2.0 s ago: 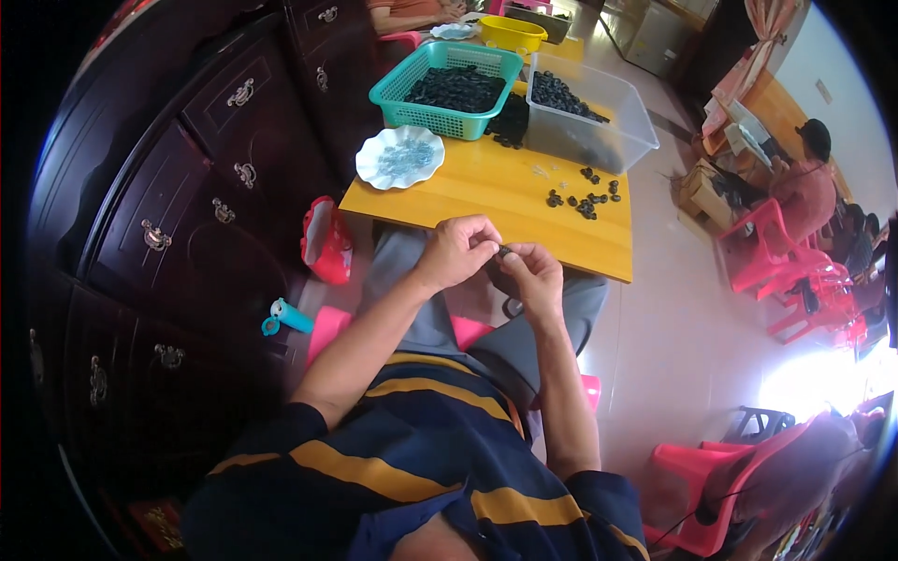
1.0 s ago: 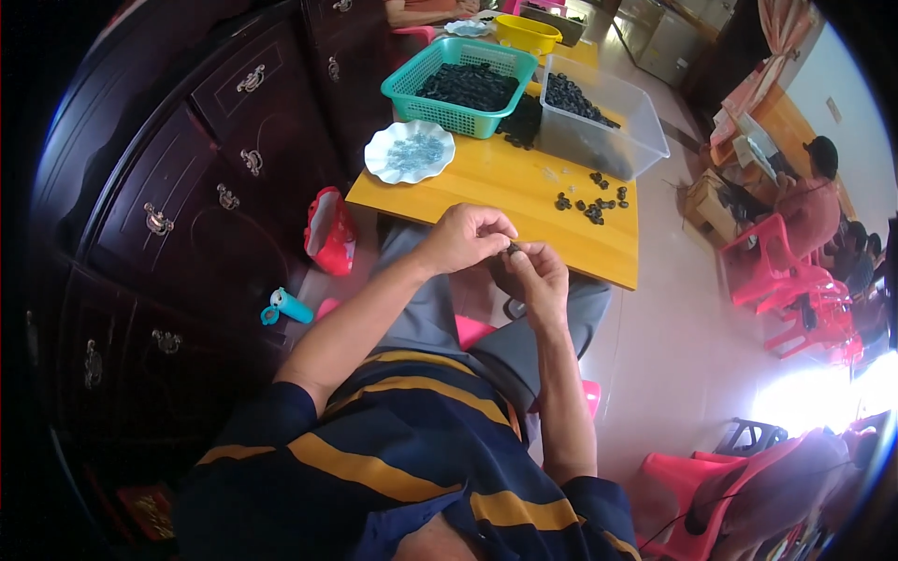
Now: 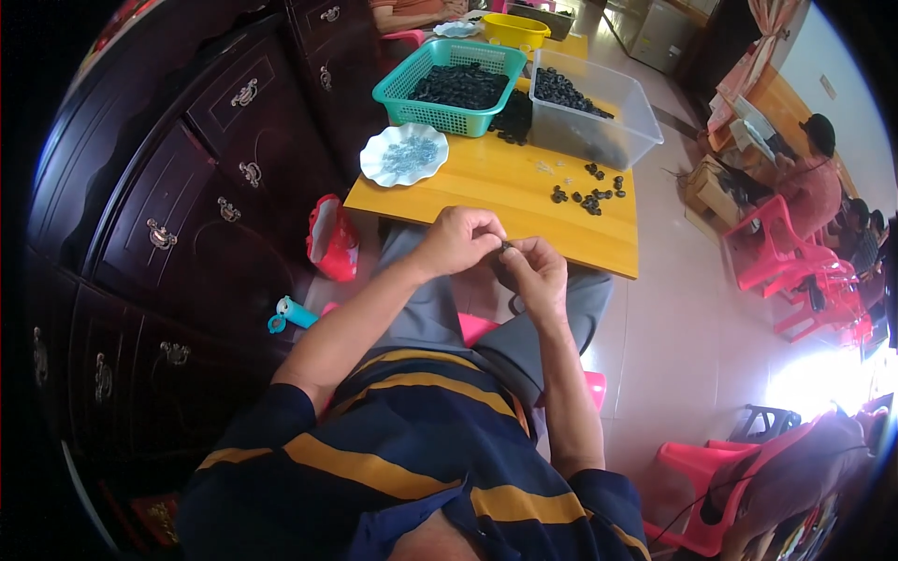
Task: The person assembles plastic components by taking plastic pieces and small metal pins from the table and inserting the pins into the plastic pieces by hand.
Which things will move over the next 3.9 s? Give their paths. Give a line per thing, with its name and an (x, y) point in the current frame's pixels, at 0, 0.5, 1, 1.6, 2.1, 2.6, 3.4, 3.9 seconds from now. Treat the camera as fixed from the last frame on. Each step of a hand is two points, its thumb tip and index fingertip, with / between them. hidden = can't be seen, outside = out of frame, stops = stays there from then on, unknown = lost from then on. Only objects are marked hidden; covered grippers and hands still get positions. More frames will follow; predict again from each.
yellow wooden table: (498, 187) (498, 187) (498, 187) (498, 187) (498, 187) (498, 187) (492, 184) (486, 173)
small black plastic piece: (505, 245) (506, 247) (512, 238) (508, 243) (503, 246) (428, 199) (409, 207) (410, 176)
left hand: (494, 234)/(498, 234) (498, 241)/(506, 240) (508, 250)/(516, 223) (508, 249)/(511, 232) (501, 254)/(507, 236) (429, 211)/(438, 195) (411, 220)/(418, 204) (413, 187)/(420, 174)
right hand: (507, 252)/(508, 249) (509, 251)/(507, 248) (521, 242)/(513, 240) (523, 244)/(514, 242) (514, 247)/(508, 248) (518, 245)/(512, 243) (528, 223)/(527, 219) (532, 227)/(528, 224)

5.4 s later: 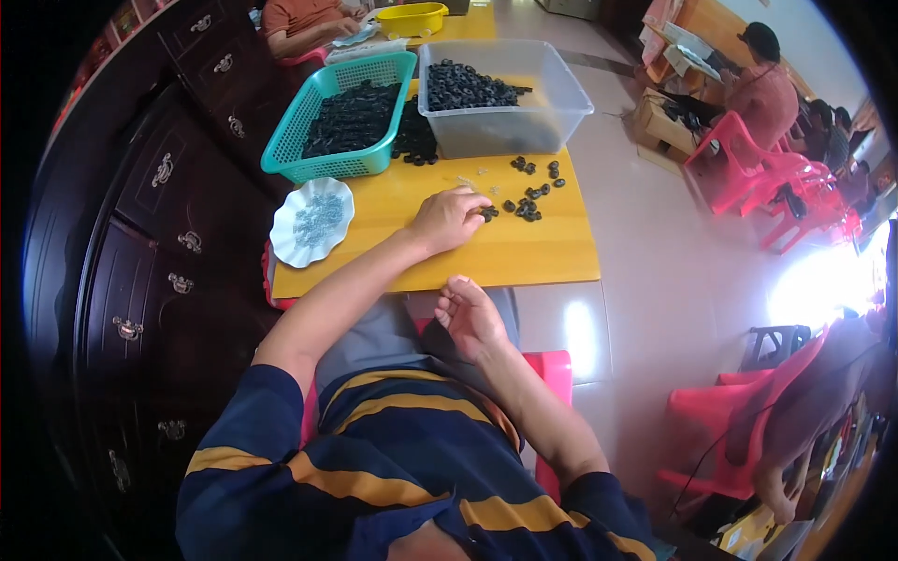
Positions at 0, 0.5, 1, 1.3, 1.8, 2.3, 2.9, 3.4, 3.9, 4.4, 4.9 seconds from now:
small black plastic piece: (481, 212) (467, 227) (467, 274) (449, 279) (436, 285) (438, 285) (437, 285) (443, 284) (432, 295) (417, 302) (422, 302)
left hand: (481, 219)/(486, 207) (466, 231)/(467, 224) (460, 273)/(465, 266) (446, 205)/(450, 194) (454, 179)/(455, 177) (442, 180)/(440, 179) (432, 183)/(437, 180) (434, 233)/(438, 233) (424, 286)/(424, 282) (408, 294)/(420, 297) (413, 295)/(423, 296)
right hand: (454, 280)/(456, 281) (463, 274)/(465, 278) (477, 269)/(463, 273) (454, 280)/(451, 273) (443, 288)/(438, 280) (442, 287)/(438, 280) (443, 288)/(439, 281) (451, 279)/(441, 281) (438, 288)/(431, 297) (421, 308)/(427, 309) (425, 305)/(427, 309)

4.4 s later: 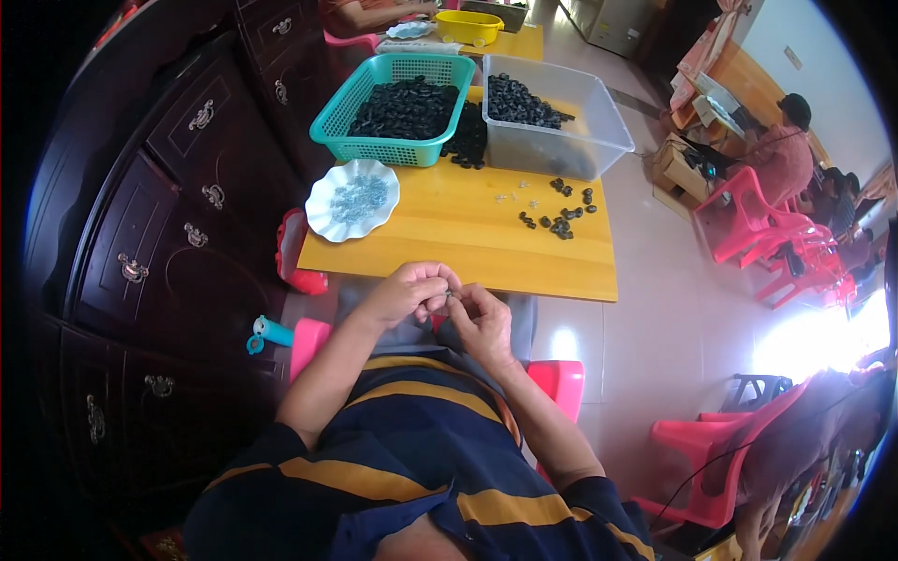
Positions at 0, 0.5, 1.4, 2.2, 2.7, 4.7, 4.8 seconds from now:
small black plastic piece: (450, 293) (454, 294) hidden (453, 294) (469, 288) (432, 268) (433, 264)
left hand: (444, 284)/(455, 289) (449, 286)/(457, 289) (445, 285)/(439, 305) (445, 284)/(451, 289) (445, 329)/(450, 328) (391, 291)/(385, 284) (392, 293)/(381, 288)
right hand: (454, 300)/(458, 302) (457, 298)/(456, 302) (445, 308)/(447, 309) (462, 293)/(456, 300) (478, 282)/(471, 287) (436, 267)/(432, 263) (439, 261)/(435, 257)

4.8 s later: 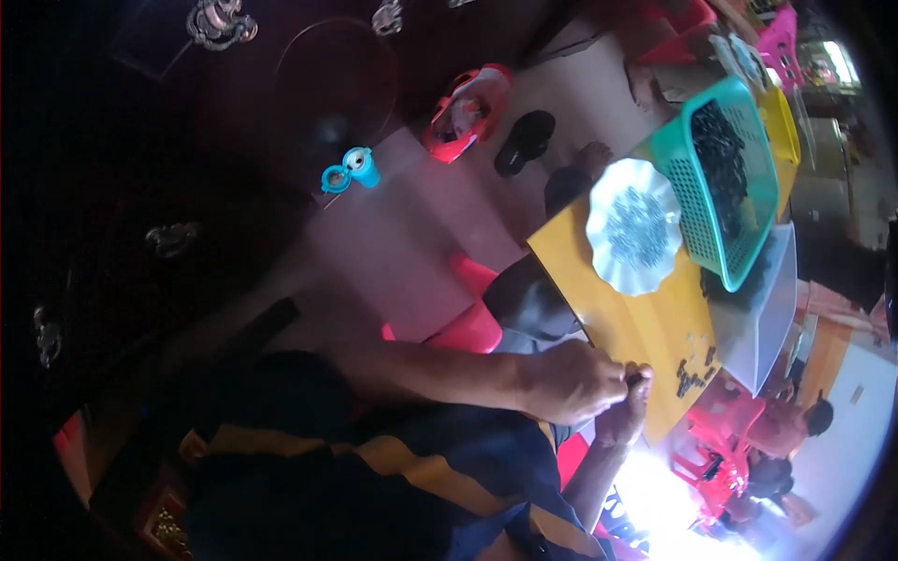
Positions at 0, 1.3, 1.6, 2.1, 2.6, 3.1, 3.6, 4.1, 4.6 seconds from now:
small black plastic piece: (633, 374) hidden (644, 395) (632, 414) (652, 422) (658, 413) (656, 409) (658, 409) (650, 407)
left hand: (606, 403)/(606, 394) (602, 392)/(599, 381) (600, 388)/(599, 380) (639, 414)/(646, 412) (655, 425)/(663, 424) (680, 368)/(689, 360) (672, 351)/(675, 350) (662, 403)/(665, 403) (657, 405)/(659, 406)
right hand: (641, 386)/(638, 369) (664, 368)/(659, 358) (649, 398)/(647, 388) (636, 419)/(636, 411) (646, 421)/(647, 413) (658, 421)/(661, 410) (656, 416)/(657, 406) (655, 414)/(657, 405) (645, 408)/(647, 402)

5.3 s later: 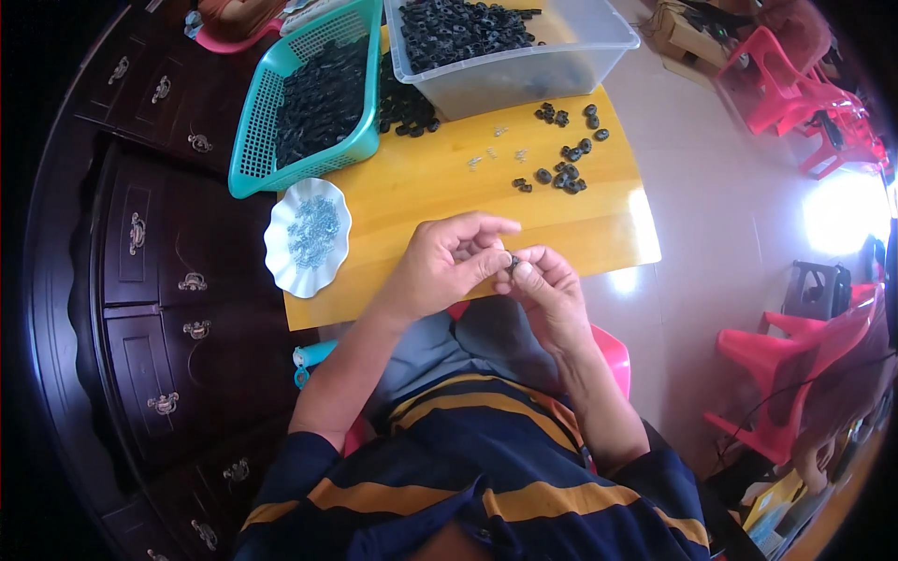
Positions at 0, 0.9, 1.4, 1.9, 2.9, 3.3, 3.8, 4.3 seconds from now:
small black plastic piece: (512, 261) (512, 257) (473, 228) hidden hidden hidden hidden hidden
small black plastic piece: hidden hidden hidden hidden (549, 240) (529, 250) (523, 250) (521, 259)
small metal pin: (474, 163) (474, 163) (474, 163) (474, 163) (474, 163) (473, 162) (472, 161) (483, 195)
left hand: (505, 266)/(514, 241) (511, 268)/(519, 244) (479, 245)/(483, 216) (443, 179)/(448, 146) (542, 241)/(539, 234) (484, 181)/(485, 165) (472, 166)/(467, 159) (475, 196)/(471, 192)
right hand: (519, 268)/(513, 259) (532, 257)/(523, 259) (530, 259)/(512, 261) (525, 260)/(511, 264) (555, 246)/(538, 239) (539, 252)/(532, 238) (530, 254)/(525, 240) (533, 256)/(523, 248)

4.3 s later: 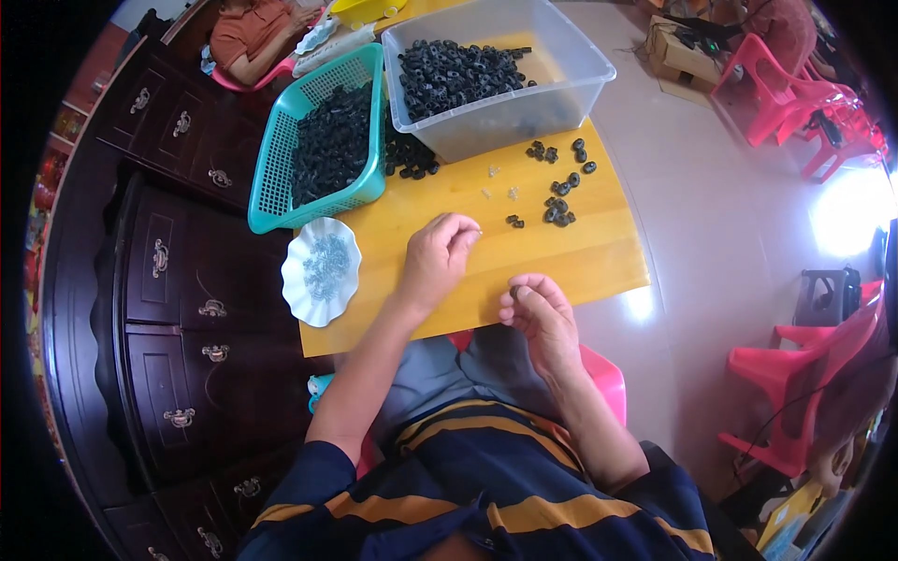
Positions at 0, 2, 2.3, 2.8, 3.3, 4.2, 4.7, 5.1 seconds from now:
small metal pin: (478, 233) (503, 282) (500, 284) (494, 287) (499, 290) hidden hidden hidden
left hand: (472, 233)/(468, 230) (499, 283)/(499, 278) (491, 285)/(492, 279) (488, 288)/(491, 280) (491, 291)/(496, 282) (477, 257)/(481, 239) (549, 175)/(547, 170) (512, 183)/(514, 177)
right hand: (526, 287)/(517, 280) (510, 292)/(498, 302) (523, 287)/(504, 284) (506, 299)/(503, 281) (507, 299)/(505, 283) stops

